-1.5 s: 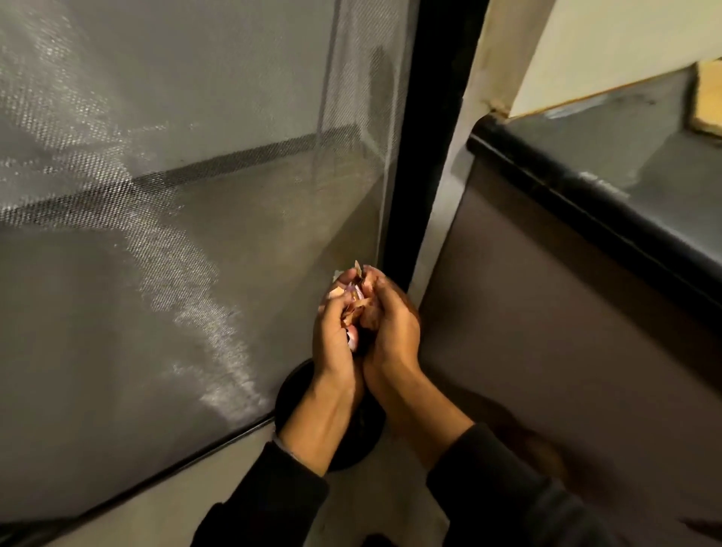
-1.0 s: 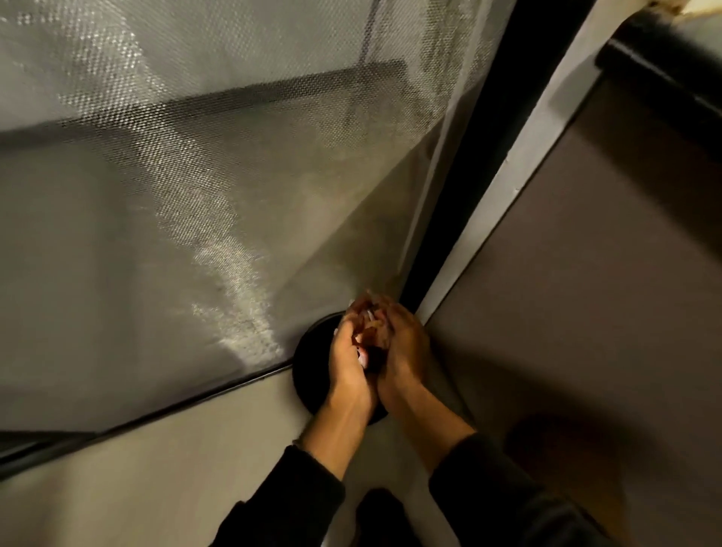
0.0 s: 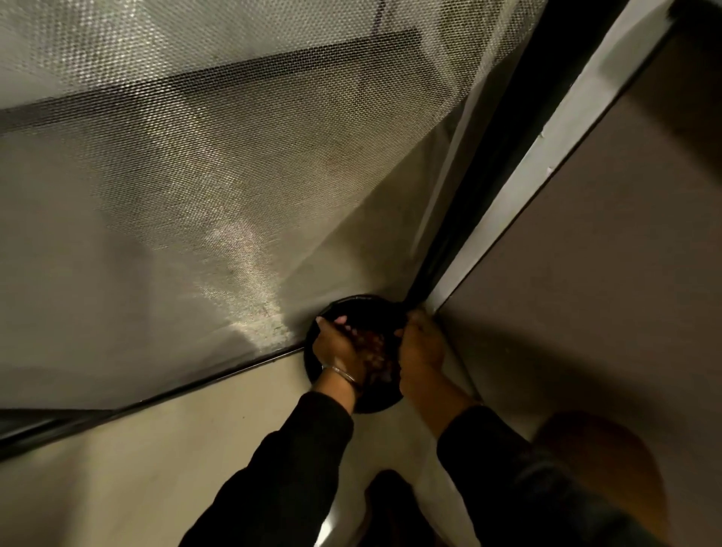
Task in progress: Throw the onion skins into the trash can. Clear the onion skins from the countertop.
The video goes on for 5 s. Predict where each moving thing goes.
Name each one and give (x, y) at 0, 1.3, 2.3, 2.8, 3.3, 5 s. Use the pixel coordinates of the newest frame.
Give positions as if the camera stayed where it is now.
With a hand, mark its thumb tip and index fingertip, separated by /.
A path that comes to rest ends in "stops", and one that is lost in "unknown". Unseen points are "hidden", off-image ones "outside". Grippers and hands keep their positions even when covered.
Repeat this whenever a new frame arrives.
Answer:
left hand: (321, 315)/(350, 315) (383, 366)/(351, 318) outside unknown
right hand: (413, 312)/(388, 323) (380, 283)/(367, 276) outside unknown

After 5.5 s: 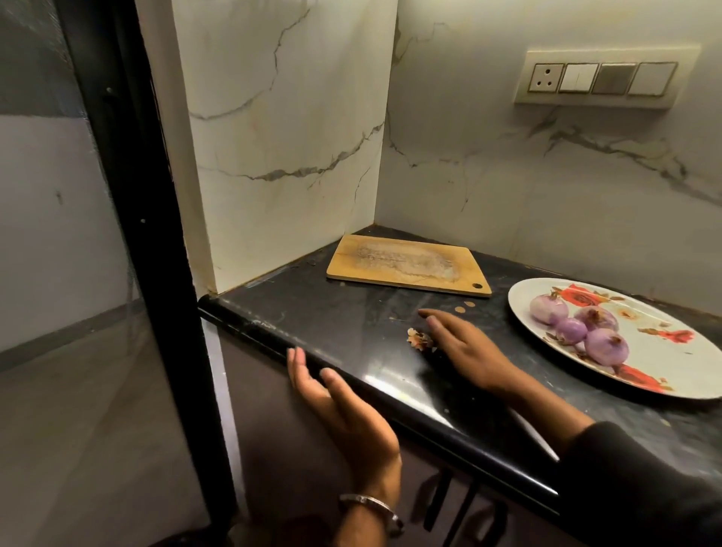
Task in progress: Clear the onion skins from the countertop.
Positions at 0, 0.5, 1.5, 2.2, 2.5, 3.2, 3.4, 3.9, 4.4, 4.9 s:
small onion skin scraps: (421, 339) (415, 340) hidden hidden hidden (409, 326) (405, 327) (367, 327) (366, 335) (371, 339)
left hand: (321, 376)/(296, 353) (277, 370)/(290, 337) (382, 297)/(405, 287) (387, 303)/(415, 281) (377, 299)/(400, 292) (393, 296)/(414, 280) (385, 295)/(408, 279) (340, 291)/(367, 275) (345, 295)/(370, 283) (354, 300)/(377, 287)
right hand: (429, 320)/(418, 311) (429, 311)/(419, 309) (453, 347)/(432, 343) (403, 327)/(383, 301) (408, 313)/(399, 282) (421, 301)/(406, 281) (417, 294)/(422, 305) (428, 328)/(458, 313) (451, 368)/(429, 354) (462, 356)/(434, 331)

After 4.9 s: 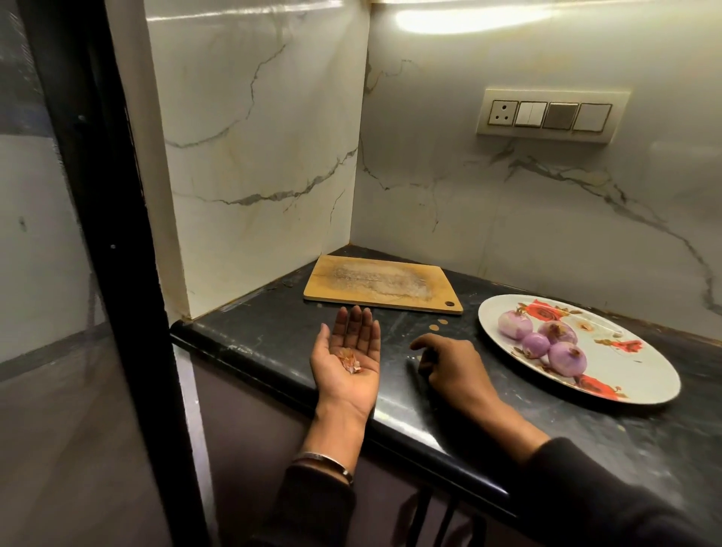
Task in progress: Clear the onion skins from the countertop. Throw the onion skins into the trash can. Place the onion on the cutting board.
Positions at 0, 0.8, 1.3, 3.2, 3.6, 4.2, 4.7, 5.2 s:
small onion skin scraps: (349, 361) (318, 385) outside hidden hidden hidden hidden hidden
left hand: (331, 322)/(353, 309) (301, 354)/(321, 327) (109, 505)/(84, 483) unknown
right hand: (436, 373)/(409, 350) (305, 367)/(293, 351) (96, 534)/(61, 525) unknown

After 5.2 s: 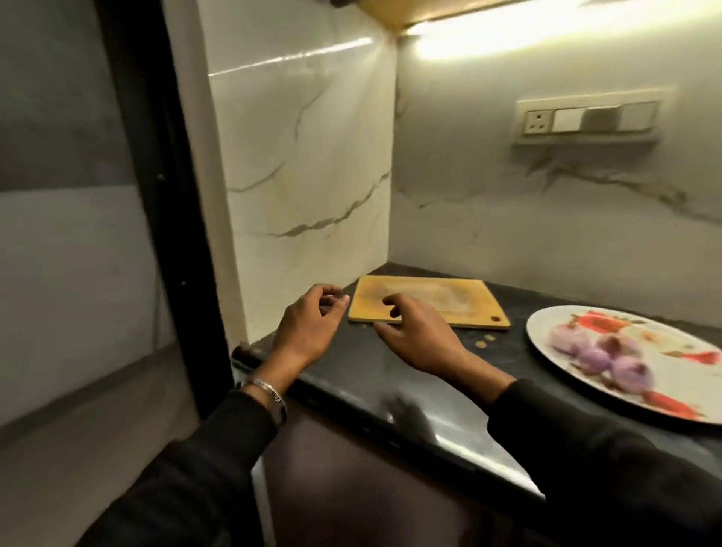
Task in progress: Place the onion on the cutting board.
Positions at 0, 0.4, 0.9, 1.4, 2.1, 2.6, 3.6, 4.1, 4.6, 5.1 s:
wooden cutting board: (430, 301) (430, 301) (425, 298) (426, 297) (427, 325) (422, 354) stops
small purple onion: (593, 360) (593, 360) (593, 360) (593, 360) (593, 360) (593, 360) (597, 359) (599, 359) (595, 357) (503, 326)
large pink-purple onion: (632, 374) (632, 374) (632, 374) (632, 374) (632, 374) (632, 374) (631, 373) (630, 372) (627, 370) (545, 339)
left hand: (345, 295)/(340, 292) (391, 285)/(382, 284) (388, 293)/(371, 289) (381, 286)/(364, 286) (359, 309)/(351, 308) (354, 334)/(344, 332) (533, 335)/(509, 309) (625, 382)/(605, 347) (606, 372)/(601, 344) (512, 333)/(508, 313)
right hand: (375, 322)/(386, 299) (464, 299)/(474, 288) (473, 308)/(486, 301) (478, 302)/(491, 292) (496, 337)/(512, 319) (495, 365)/(505, 363) (574, 356)/(583, 331) (626, 379)/(637, 348) (612, 380)/(633, 354) (535, 354)/(543, 324)

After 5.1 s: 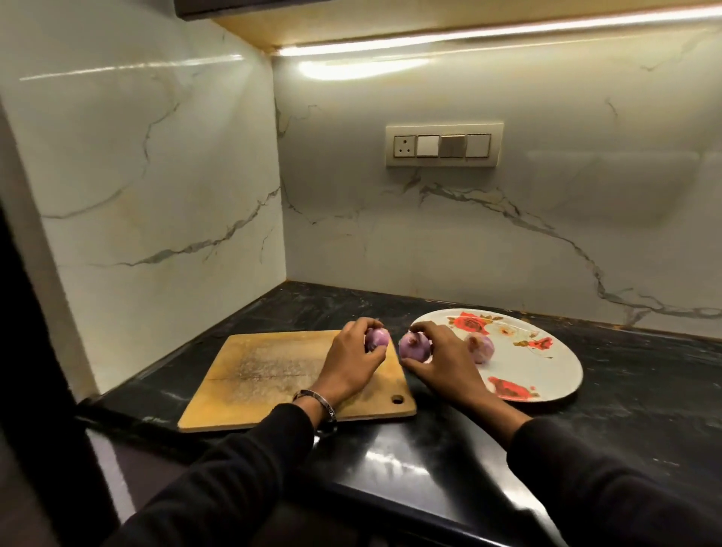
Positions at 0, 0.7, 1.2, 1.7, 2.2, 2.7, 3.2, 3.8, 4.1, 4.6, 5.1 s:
small purple onion: (378, 338) (285, 346) (287, 348) (286, 345) (284, 342) (283, 338) (286, 344) stops
large pink-purple onion: (414, 346) (311, 346) stops
left hand: (384, 345)/(381, 326) (297, 353)/(290, 333) (303, 358)/(292, 331) (325, 345)/(311, 317) (292, 365)/(277, 345) (301, 345)/(298, 332) (302, 357)/(297, 330) (308, 362)/(294, 322) (308, 361)/(290, 320) (354, 338)/(341, 300) (454, 347)/(445, 310)
right hand: (403, 363)/(410, 332) (305, 359)/(306, 326) (301, 358)/(310, 319) (342, 355)/(349, 316) (374, 367)/(376, 337) (302, 349)/(317, 316) (303, 355)/(315, 315) (303, 356)/(315, 319) (302, 357)/(316, 317) (371, 345)/(382, 306) (469, 345)/(472, 321)

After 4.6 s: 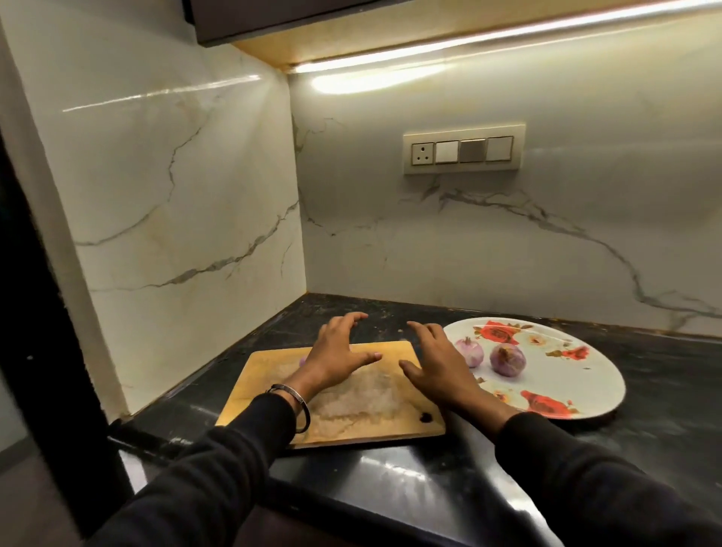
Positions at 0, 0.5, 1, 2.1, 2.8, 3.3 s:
pale pink onion: (469, 353) (471, 352) (473, 352) (337, 366) (317, 385) (316, 385)
dark brownish-purple onion: (508, 360) (507, 358) (508, 356) (370, 365) (352, 379) (352, 379)
left hand: (381, 353)/(366, 314) (486, 360)/(474, 320) (480, 362)/(476, 336) (346, 382)/(336, 347) (330, 399)/(321, 360) (330, 401)/(315, 360)
right hand: (398, 360)/(408, 319) (502, 358)/(504, 332) (496, 369)/(509, 342) (357, 376)/(365, 348) (339, 384)/(346, 353) (343, 391)/(350, 351)

